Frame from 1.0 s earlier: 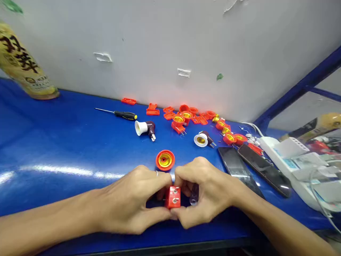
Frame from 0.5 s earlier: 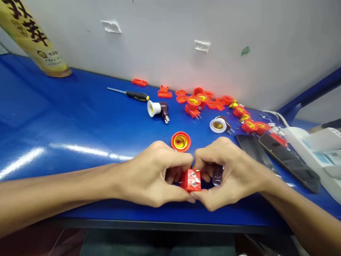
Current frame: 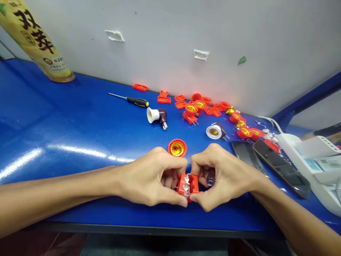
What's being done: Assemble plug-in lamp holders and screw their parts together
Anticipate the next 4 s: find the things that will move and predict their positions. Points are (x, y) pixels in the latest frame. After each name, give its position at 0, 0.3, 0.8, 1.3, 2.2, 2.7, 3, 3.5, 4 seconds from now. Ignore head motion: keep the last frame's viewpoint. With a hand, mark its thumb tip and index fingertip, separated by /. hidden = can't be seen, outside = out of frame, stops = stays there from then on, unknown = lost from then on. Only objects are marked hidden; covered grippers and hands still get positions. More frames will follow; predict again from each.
red lamp socket cup with brass thread: (177, 149) (178, 145) (178, 146) (179, 145) (168, 149) stops
red housing cover with holes: (182, 185) (184, 171) (180, 177) (176, 168) (157, 139) stops
red housing base shell: (194, 184) (197, 173) (194, 177) (190, 165) (186, 173) (188, 175) (184, 178) hidden hidden
small white switch with wire: (187, 188) (190, 181) hidden hidden (179, 173) (183, 172) (179, 176) stops
screwdriver with dark purple handle: (211, 177) (216, 161) (205, 165) (205, 158) (206, 175) (193, 177) (187, 176) (183, 174) (184, 173)
left hand: (188, 206)/(176, 190) (194, 191)/(182, 178) (189, 182)/(180, 181) (182, 170)/(176, 173) (178, 180)/(171, 168) (177, 177)/(173, 175) (170, 177)/(172, 182) (168, 181)/(171, 181) (168, 185)/(172, 184)
right hand: (197, 201)/(202, 189) (201, 181)/(192, 171) (185, 165)/(203, 178) (189, 155)/(205, 168) (184, 181)/(196, 181) (186, 173)/(193, 179) (177, 178)/(186, 180) (176, 176)/(185, 178) (175, 180)/(181, 182)

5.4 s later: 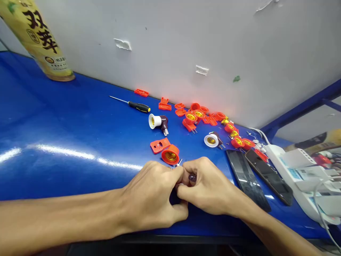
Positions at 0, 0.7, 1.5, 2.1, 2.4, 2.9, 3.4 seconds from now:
red housing base shell: hidden (180, 187) (183, 187) (183, 195) stops
small white switch with wire: hidden (184, 189) (193, 180) (191, 158) stops
screwdriver with dark purple handle: (192, 178) (200, 171) (215, 182) (219, 153) (209, 151) hidden hidden
left hand: (175, 198)/(178, 194) (181, 190)/(178, 192) (182, 189)/(182, 190) (171, 144)/(169, 156) (158, 119)/(148, 136) (155, 111)/(142, 128) (150, 104)/(142, 121)
right hand: (185, 191)/(191, 191) (178, 184)/(188, 190) (192, 184)/(192, 190) (203, 150)/(200, 147) (203, 150)/(197, 146) (209, 144)/(198, 140) (212, 139)/(202, 133)

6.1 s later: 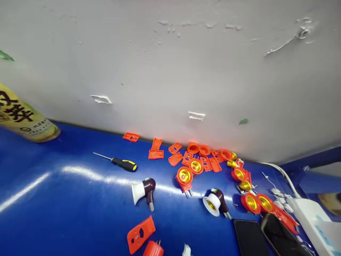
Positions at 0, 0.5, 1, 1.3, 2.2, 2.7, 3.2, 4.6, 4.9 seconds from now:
small white switch with wire: (186, 250) (186, 250) (186, 250) (186, 250) outside outside outside hidden outside

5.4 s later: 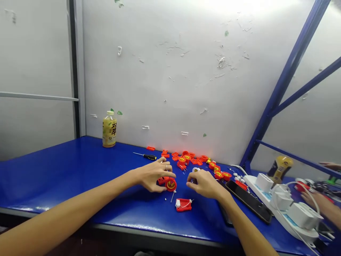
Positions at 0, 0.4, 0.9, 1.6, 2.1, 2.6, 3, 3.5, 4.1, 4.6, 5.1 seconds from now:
red lamp socket cup with brass thread: (171, 185) (175, 184) (181, 181) (191, 184) stops
left hand: (166, 188)/(175, 181) (172, 187)/(176, 181) (180, 178)/(182, 170) (172, 181)/(173, 183) (169, 178)/(171, 180) (166, 174)/(169, 177) (180, 191)/(176, 190) (181, 188)/(178, 189) (180, 213)/(178, 202) (180, 212)/(178, 201) (175, 209)/(179, 204)
right hand: (188, 183)/(189, 184) (188, 181)/(187, 182) (185, 187)/(180, 176) (191, 190)/(193, 182) (192, 182)/(190, 175) (197, 203)/(193, 198) (195, 204)/(192, 204) (186, 187)/(184, 188) (193, 199)/(194, 202) (190, 197)/(191, 199) (197, 211)/(193, 211)

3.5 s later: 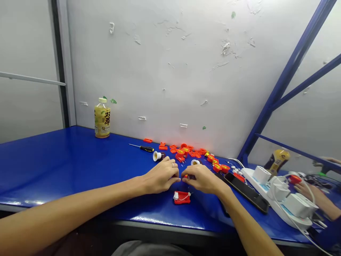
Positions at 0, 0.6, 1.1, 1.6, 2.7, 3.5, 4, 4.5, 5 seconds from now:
screwdriver with dark purple handle: hidden hidden hidden (203, 197) (197, 208) (199, 223) (202, 208) (199, 207) (196, 204)
left hand: (179, 181)/(176, 181) (178, 205)/(176, 194) (178, 204)/(175, 193) (173, 201)/(177, 196) (170, 199)/(186, 196) (178, 210)/(183, 205) stops
right hand: (184, 179)/(182, 180) (192, 191)/(192, 194) (189, 189)/(189, 191) (195, 203)/(192, 203) (184, 209)/(190, 213) (192, 213)/(189, 217) (190, 204)/(187, 207) (189, 203)/(190, 211) (190, 204)/(188, 211)

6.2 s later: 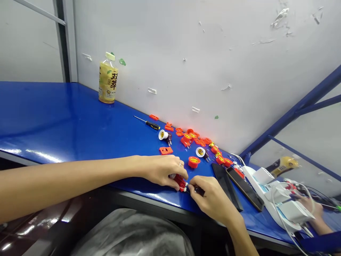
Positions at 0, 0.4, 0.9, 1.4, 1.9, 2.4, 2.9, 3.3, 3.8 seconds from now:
red housing base shell: (181, 182) (181, 182) (180, 184) (181, 185) (181, 186) (180, 185) (180, 185) (180, 182) (183, 191)
screwdriver with dark purple handle: (199, 190) (197, 190) (208, 195) (201, 202) (199, 200) (198, 200) (193, 200) (195, 195) (205, 192)
left hand: (178, 191)/(184, 185) (179, 190)/(185, 188) (180, 191)/(186, 192) (180, 193)/(182, 191) (180, 193)/(180, 192) (179, 193)/(182, 192) (179, 195)/(179, 191) (183, 196)/(180, 188) (180, 205)/(183, 184)
right hand: (191, 186)/(191, 193) (190, 187)/(190, 195) (194, 189)/(191, 190) (194, 192)/(189, 194) (191, 192)/(189, 196) (191, 191)/(188, 194) (191, 190)/(190, 197) (191, 187)/(187, 189) (196, 183)/(190, 180)

